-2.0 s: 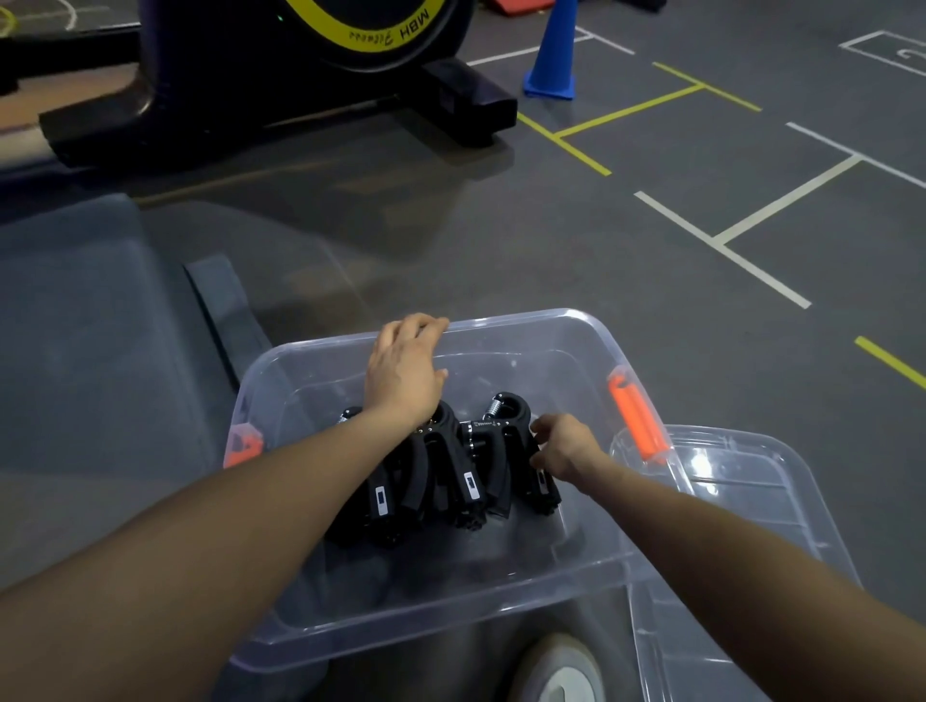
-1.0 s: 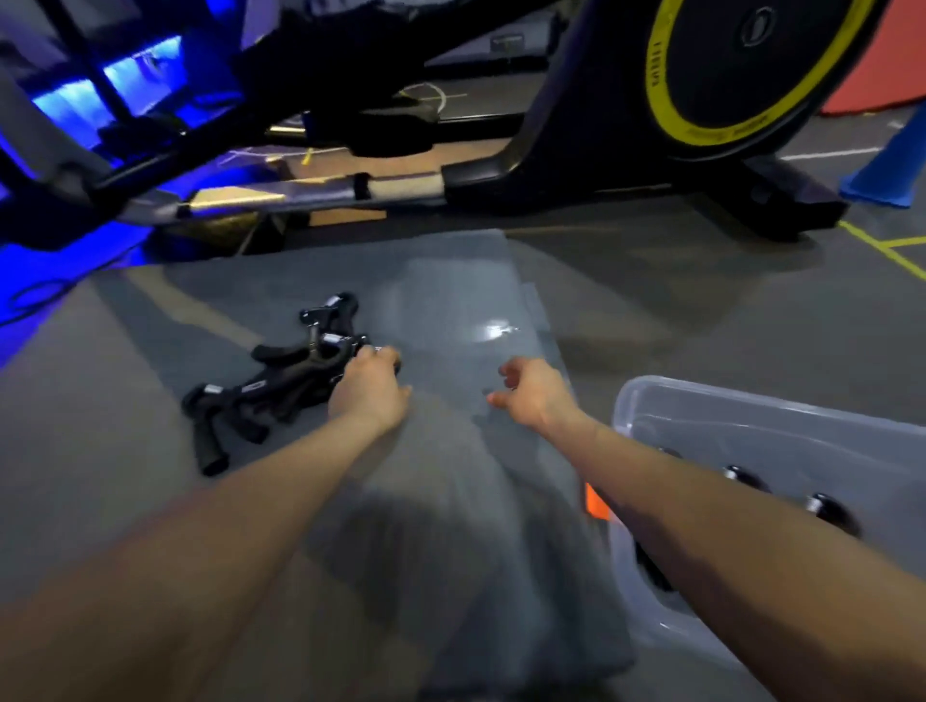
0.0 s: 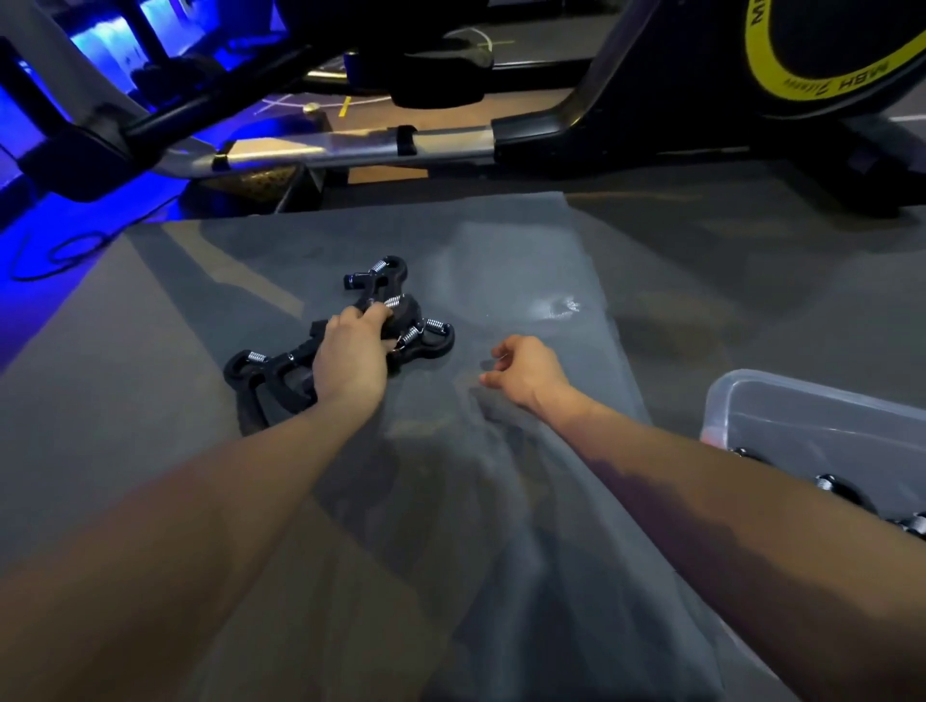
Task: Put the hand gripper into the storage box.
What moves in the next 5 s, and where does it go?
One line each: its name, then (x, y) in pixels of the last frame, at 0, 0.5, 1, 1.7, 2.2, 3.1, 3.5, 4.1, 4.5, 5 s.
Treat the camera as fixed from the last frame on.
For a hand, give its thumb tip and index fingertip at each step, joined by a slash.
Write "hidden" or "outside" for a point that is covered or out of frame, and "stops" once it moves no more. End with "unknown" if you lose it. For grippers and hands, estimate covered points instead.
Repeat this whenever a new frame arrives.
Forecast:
black hand gripper: (369, 327) (577, 333) (873, 394) (842, 504) (770, 512) (765, 493) stops
black hand gripper: (368, 339) (368, 339) (368, 339) (368, 339) (368, 339) (368, 339) (342, 341) (383, 335) (581, 276) (811, 349)
left hand: (389, 335)/(382, 312) (595, 295)/(571, 284) (855, 367)/(812, 338) (733, 448)/(729, 394) (728, 460)/(706, 395) (479, 384)/(459, 353) (335, 386)/(313, 355) (361, 358)/(347, 343) (551, 317)/(551, 331) (770, 387)/(794, 417)
right hand: (480, 378)/(493, 357) (592, 365)/(599, 334) (826, 437)/(871, 419) (842, 521)/(865, 521) (782, 513)/(777, 510) (522, 386)/(537, 355) (403, 386)/(418, 364) (427, 378)/(445, 356) (580, 336)/(603, 322) (822, 419)/(872, 418)

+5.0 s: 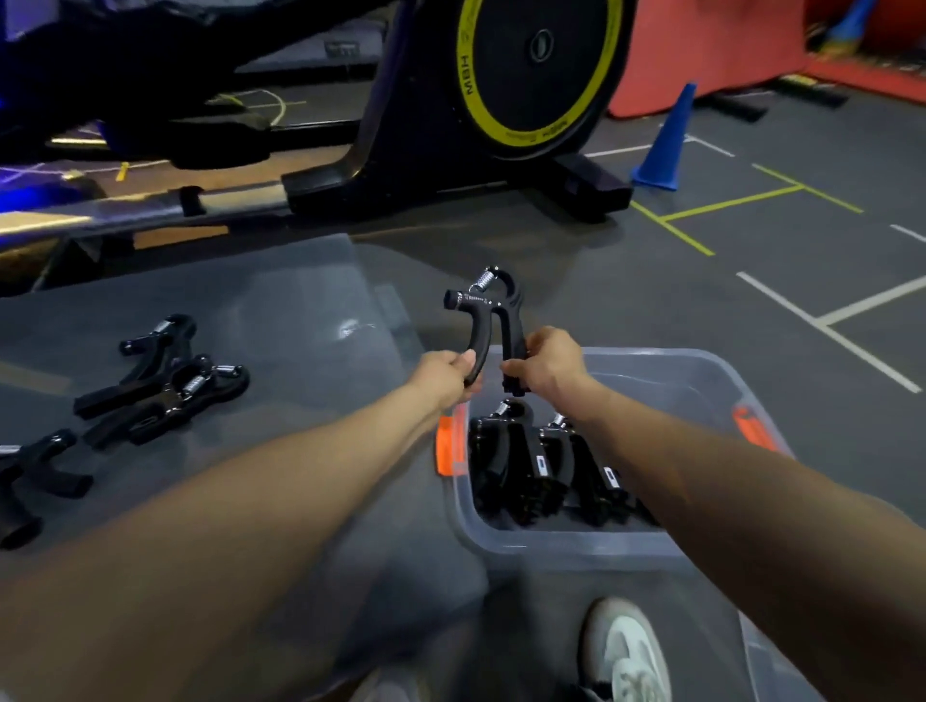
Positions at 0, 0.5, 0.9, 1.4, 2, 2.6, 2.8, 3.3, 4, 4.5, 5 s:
black hand gripper: (495, 321) (564, 425) (570, 446) (573, 450) (576, 442) stops
black hand gripper: (152, 402) (152, 402) (152, 402) (152, 402) (152, 402) (165, 402) (166, 401) (300, 324) (603, 361) (661, 429) (647, 447)
left hand: (468, 353)/(480, 369) (482, 411)/(478, 367) (463, 418)/(471, 365) (471, 405)/(472, 363) (268, 397)/(253, 366) (130, 436)/(126, 404) (140, 441)/(131, 419) (280, 355)/(282, 352) (586, 380)/(571, 371) (607, 403)/(600, 359) (595, 383)/(596, 337)
right hand: (504, 367)/(523, 358) (594, 442)/(606, 445) (610, 454)/(615, 454) (574, 422)/(577, 408) (328, 376)/(344, 352) (232, 419)/(250, 396) (242, 416)/(258, 395) (318, 362)/(343, 344) (614, 398)/(627, 386) (687, 442)/(700, 439) (672, 458)/(685, 456)

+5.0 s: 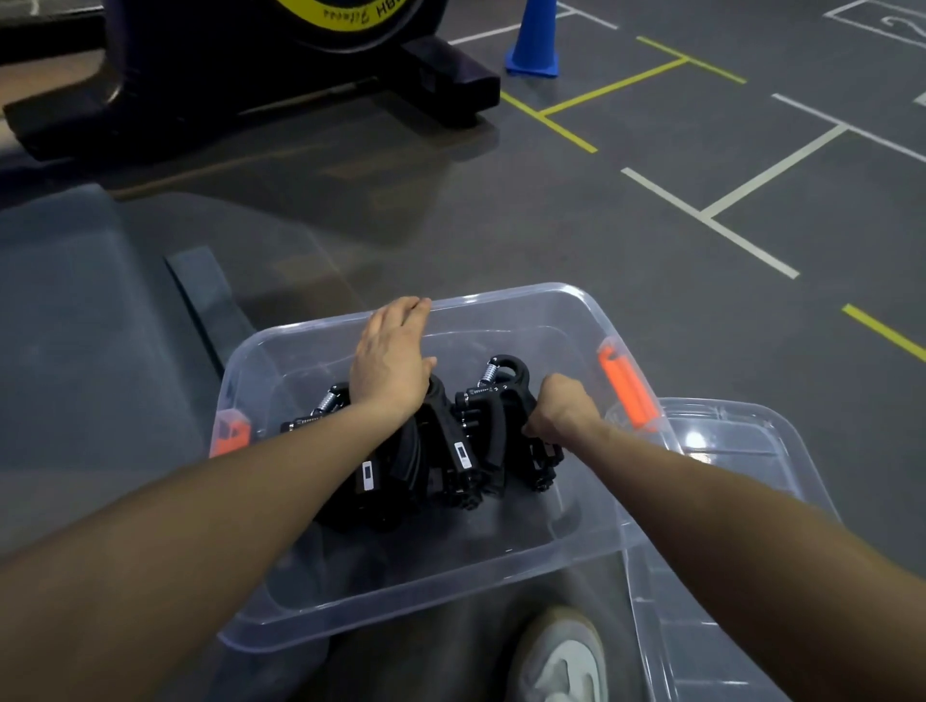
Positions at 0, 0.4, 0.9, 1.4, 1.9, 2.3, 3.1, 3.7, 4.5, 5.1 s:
black hand gripper: (503, 415) (500, 421) (515, 453) stops
black hand gripper: outside outside outside outside outside outside (289, 346) (331, 446) (323, 435) (323, 435)
left hand: (428, 350)/(421, 288) (432, 356)/(424, 291) (316, 330)/(304, 282) outside outside outside (225, 406)/(220, 363) (236, 435)/(242, 393) outside outside
right hand: (534, 422)/(545, 421) (524, 436)/(525, 416) (398, 342)/(412, 308) outside outside outside/(2, 402) (299, 351)/(298, 355) (334, 420)/(345, 422) (44, 411)/(78, 370) outside

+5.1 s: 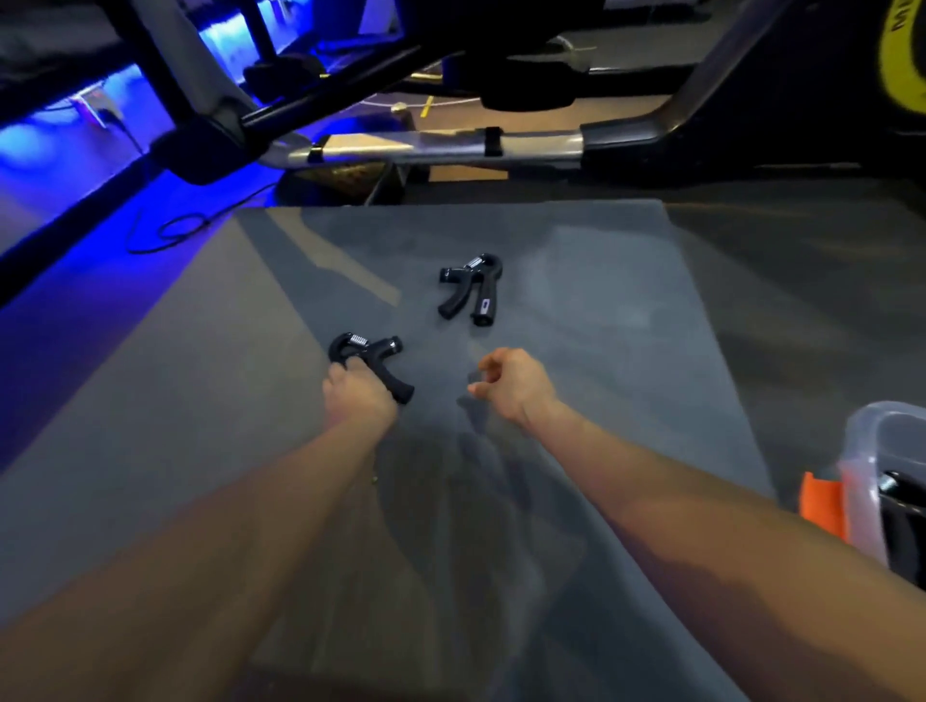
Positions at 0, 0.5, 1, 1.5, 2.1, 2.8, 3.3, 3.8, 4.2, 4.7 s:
black hand gripper: (366, 362) (366, 367) (503, 323) (842, 343) outside outside outside stops
black hand gripper: (475, 287) (475, 287) (475, 287) (475, 287) (475, 287) (475, 287) (475, 287) (475, 287) (476, 287) (495, 291)
left hand: (381, 390)/(353, 369) (375, 400)/(341, 403) (497, 359)/(487, 371) (854, 398)/(879, 402) outside (910, 499)/(897, 447) (833, 420)/(818, 379) (508, 327)/(493, 306) (501, 316)/(472, 304) (511, 316)/(488, 314)
right hand: (471, 385)/(482, 369) (460, 400)/(473, 388) (559, 361)/(568, 359) (853, 380)/(898, 383) outside outside outside (589, 344)/(596, 330) (549, 337)/(555, 327) (585, 336)/(591, 327)

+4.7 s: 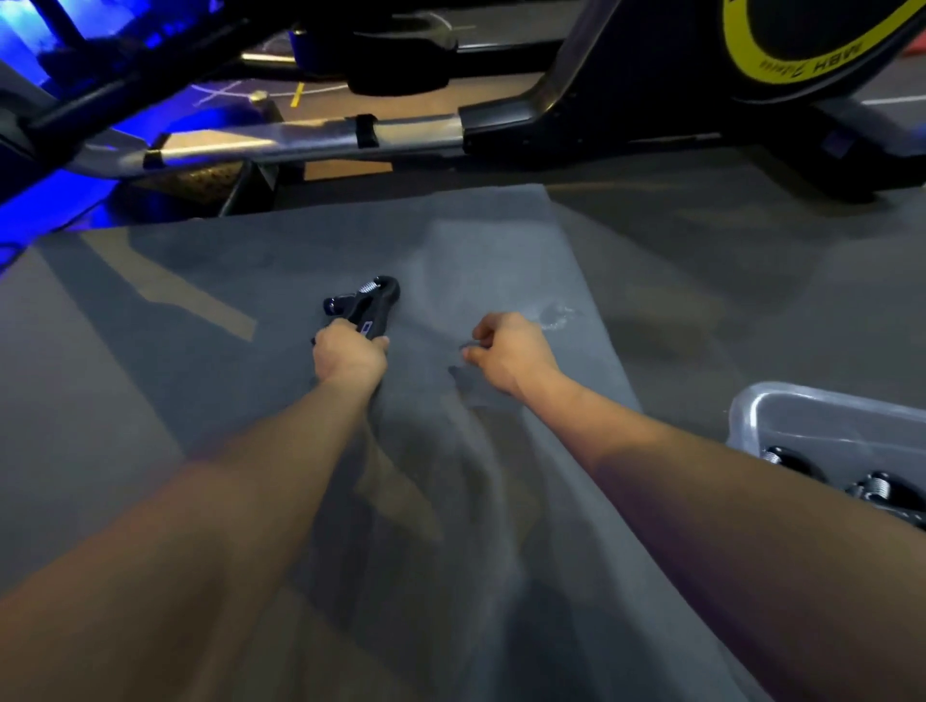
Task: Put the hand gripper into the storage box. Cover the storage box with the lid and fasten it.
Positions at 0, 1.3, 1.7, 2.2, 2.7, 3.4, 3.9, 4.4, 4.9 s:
black hand gripper: (366, 307) outside outside outside outside stops
left hand: (383, 336)/(358, 336) outside outside outside outside outside outside outside unknown
right hand: (465, 350)/(473, 338) outside outside outside outside unknown

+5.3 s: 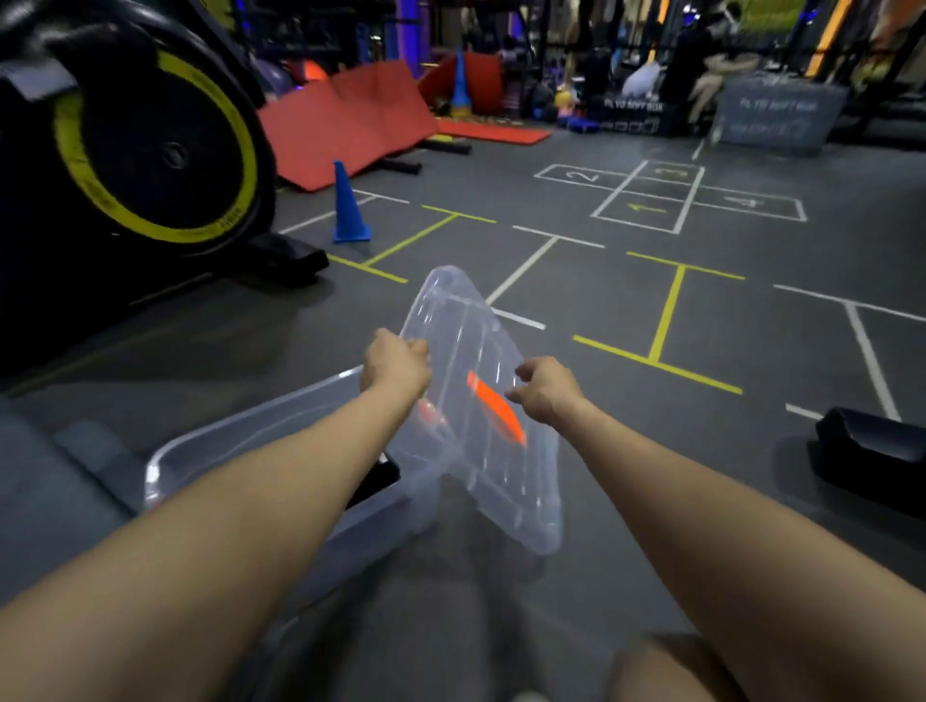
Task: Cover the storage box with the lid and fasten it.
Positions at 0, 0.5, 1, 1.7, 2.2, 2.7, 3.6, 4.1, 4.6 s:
clear lid with orange handle: (489, 408) (325, 398) (311, 436) (314, 457) (309, 461) (306, 466) (305, 461) (329, 449) (329, 449)
left hand: (419, 342)/(418, 358) (140, 426)/(171, 435) (133, 499)/(150, 527) (158, 552)/(132, 548) (354, 459)/(318, 421) (364, 468)/(332, 427) (245, 470)/(229, 450) (160, 527)/(159, 542) (178, 524)/(154, 534)
right hand: (507, 392)/(519, 377) (424, 394)/(458, 388) (423, 415)/(437, 406) (437, 419)/(436, 412) (413, 419)/(439, 414) (410, 423)/(426, 417) (300, 445)/(305, 414) (218, 507)/(226, 461) (216, 505)/(225, 460)

